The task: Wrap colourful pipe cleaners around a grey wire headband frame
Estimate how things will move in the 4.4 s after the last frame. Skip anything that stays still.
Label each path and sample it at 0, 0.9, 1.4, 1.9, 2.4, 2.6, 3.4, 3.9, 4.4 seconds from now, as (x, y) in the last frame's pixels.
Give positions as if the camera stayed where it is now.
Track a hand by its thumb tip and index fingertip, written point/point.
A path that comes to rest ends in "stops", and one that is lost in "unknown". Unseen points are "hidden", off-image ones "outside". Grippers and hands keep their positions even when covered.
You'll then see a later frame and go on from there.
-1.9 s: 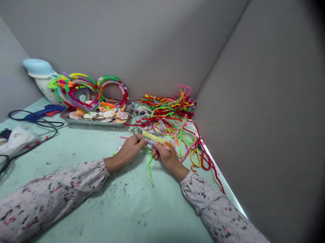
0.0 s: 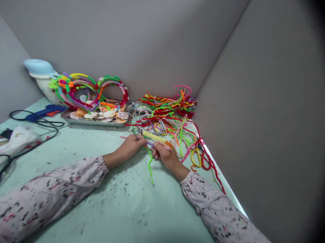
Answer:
wire headband wrapped in yellow, orange and purple pipe cleaners: (157, 141) (159, 140) (157, 141) (163, 137) stops

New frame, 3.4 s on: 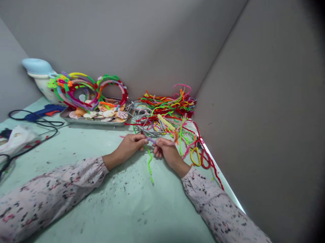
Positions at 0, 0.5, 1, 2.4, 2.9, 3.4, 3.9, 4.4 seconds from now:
wire headband wrapped in yellow, orange and purple pipe cleaners: (164, 136) (164, 136) (162, 136) (151, 145) (150, 147) (149, 150) (149, 158) (150, 157)
right hand: (157, 142)/(155, 147) (157, 142)/(154, 146) (156, 143)/(154, 147) (154, 147)/(153, 152) stops

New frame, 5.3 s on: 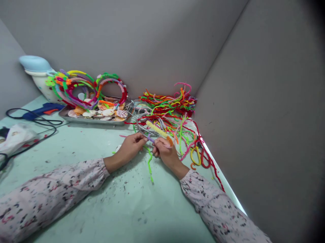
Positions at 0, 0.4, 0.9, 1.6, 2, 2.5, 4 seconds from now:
left hand: (148, 139)/(146, 143) (148, 140)/(145, 144) (148, 139)/(145, 135) (147, 140)/(147, 137) (146, 140)/(147, 137) (146, 140)/(145, 142) (145, 136)/(144, 140)

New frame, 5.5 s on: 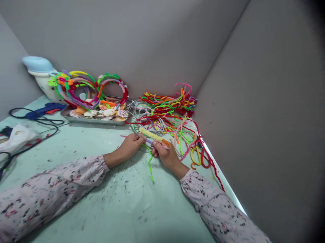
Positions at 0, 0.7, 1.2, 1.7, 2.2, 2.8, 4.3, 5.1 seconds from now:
wire headband wrapped in yellow, orange and purple pipe cleaners: (155, 139) (162, 135) (162, 135) (164, 134) (166, 133) (166, 134) (152, 152) (150, 156)
left hand: (146, 137)/(142, 145) (147, 140)/(146, 143) (148, 140)/(146, 143) stops

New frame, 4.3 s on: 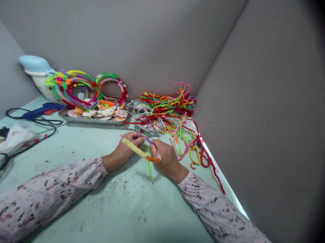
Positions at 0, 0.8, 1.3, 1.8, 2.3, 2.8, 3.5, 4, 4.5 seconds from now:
wire headband wrapped in yellow, orange and purple pipe cleaners: (151, 153) (149, 156) (148, 157) (152, 144) (159, 137) (161, 136) (163, 134) (161, 127) (159, 126)
right hand: (153, 146)/(151, 149) (153, 145)/(151, 149) (152, 147)/(151, 150) (155, 143)/(152, 149) (156, 141)/(153, 147) (157, 141)/(154, 145) (156, 141)/(154, 146) (160, 134)/(158, 136) (160, 133)/(158, 138)

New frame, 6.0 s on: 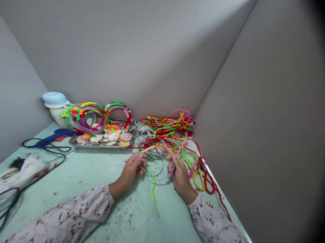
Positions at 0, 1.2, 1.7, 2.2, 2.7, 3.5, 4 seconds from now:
wire headband wrapped in yellow, orange and purple pipe cleaners: (162, 153) (160, 141) (156, 147) (153, 152) (154, 155) stops
pink pipe cleaner: (191, 173) (191, 173) (191, 173) (191, 173) (191, 173) (185, 184) (186, 178)
right hand: (174, 156)/(168, 159) (173, 156)/(169, 154) (171, 157)/(167, 157) (167, 161)/(165, 157) (164, 163)/(162, 161) (177, 162)/(181, 169) (183, 154)/(182, 157)

